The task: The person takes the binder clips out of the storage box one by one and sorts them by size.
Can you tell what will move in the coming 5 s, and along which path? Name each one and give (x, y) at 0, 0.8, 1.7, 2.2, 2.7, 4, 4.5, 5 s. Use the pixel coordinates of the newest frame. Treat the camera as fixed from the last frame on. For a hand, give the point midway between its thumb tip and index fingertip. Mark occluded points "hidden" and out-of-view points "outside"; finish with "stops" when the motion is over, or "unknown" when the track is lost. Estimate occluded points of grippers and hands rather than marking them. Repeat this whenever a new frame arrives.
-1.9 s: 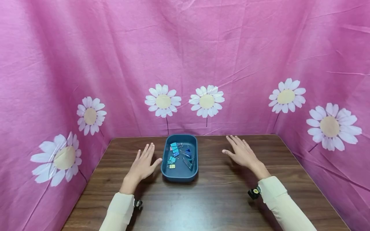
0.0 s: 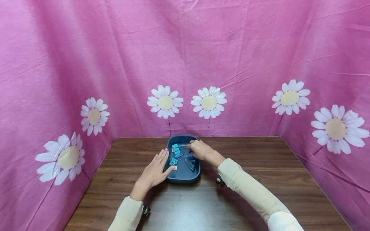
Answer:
large blue binder clip: (190, 156) (190, 152) (200, 142) (206, 140) (210, 140) (215, 145) stops
right hand: (193, 154) (194, 147) (207, 138) (214, 137) (219, 137) (223, 144) stops

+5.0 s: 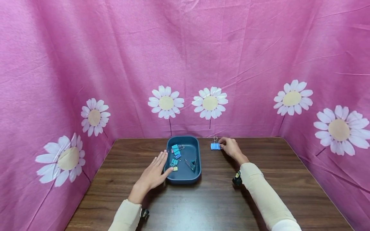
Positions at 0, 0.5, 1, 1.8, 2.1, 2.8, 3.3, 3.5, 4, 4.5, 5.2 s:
large teal binder clip: (193, 166) (193, 166) (193, 166) (193, 166) (193, 166) (193, 166) (190, 168) (190, 167) (190, 164) (196, 157) (205, 150)
right hand: (224, 145) (225, 139) (220, 135) (198, 149) (192, 159) (193, 166) (191, 167) (191, 166) (194, 160) (200, 153) (211, 147)

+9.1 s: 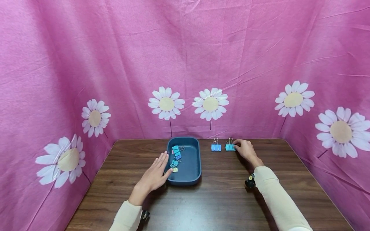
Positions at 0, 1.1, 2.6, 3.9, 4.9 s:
right hand: (239, 146) (235, 138) (184, 143) (179, 153) (183, 149)

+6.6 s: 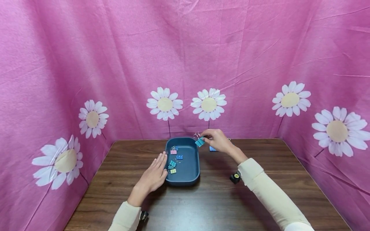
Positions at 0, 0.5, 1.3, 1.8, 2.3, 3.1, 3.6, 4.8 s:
large teal binder clip: (199, 142) (212, 140) (228, 141) (235, 142) (240, 144) (241, 147) stops
right hand: (205, 138) (219, 136) (236, 137) (244, 139) (248, 140) (250, 144) (251, 145) (240, 137)

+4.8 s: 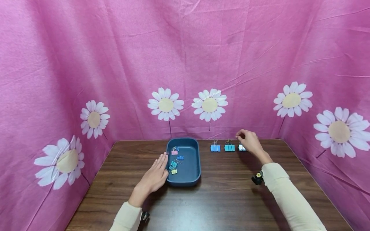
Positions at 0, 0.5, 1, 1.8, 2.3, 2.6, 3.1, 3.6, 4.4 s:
small teal binder clip: (174, 164) (174, 164) (174, 164) (174, 164) (174, 164) (176, 165) (178, 166) (180, 165) (182, 161)
right hand: (242, 137) (219, 139) (196, 147) (176, 160) (176, 169) (181, 171) (185, 170) (183, 166) (185, 159)

